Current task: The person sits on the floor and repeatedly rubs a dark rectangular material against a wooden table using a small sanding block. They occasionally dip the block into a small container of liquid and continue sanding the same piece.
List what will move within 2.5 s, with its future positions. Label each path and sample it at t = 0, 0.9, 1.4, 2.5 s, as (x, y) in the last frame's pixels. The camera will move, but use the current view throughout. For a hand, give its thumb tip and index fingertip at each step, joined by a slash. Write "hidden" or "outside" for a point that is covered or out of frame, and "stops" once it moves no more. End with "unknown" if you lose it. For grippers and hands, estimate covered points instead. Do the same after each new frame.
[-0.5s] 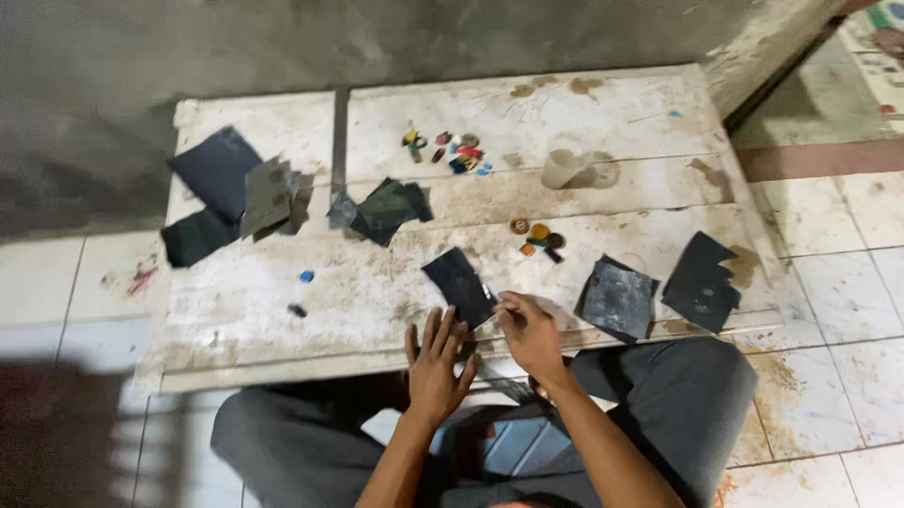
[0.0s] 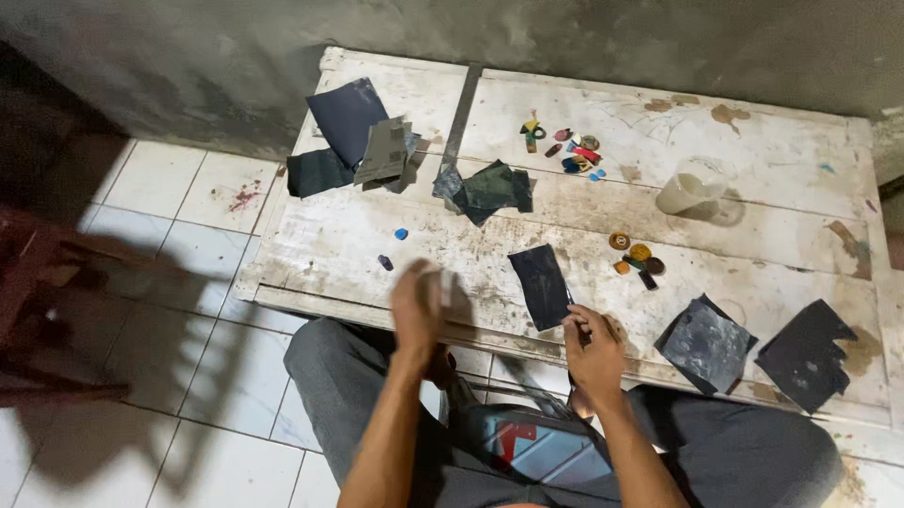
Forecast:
small dark oblong stone: (386, 262) (531, 324) hidden (608, 264)
left hand: (436, 280)/(432, 268) (537, 337)/(534, 321) (528, 328)/(526, 308) (537, 341)/(535, 314)
right hand: (570, 320)/(568, 305) (538, 321)/(531, 311) (689, 174)/(695, 171) (600, 276)/(602, 262)

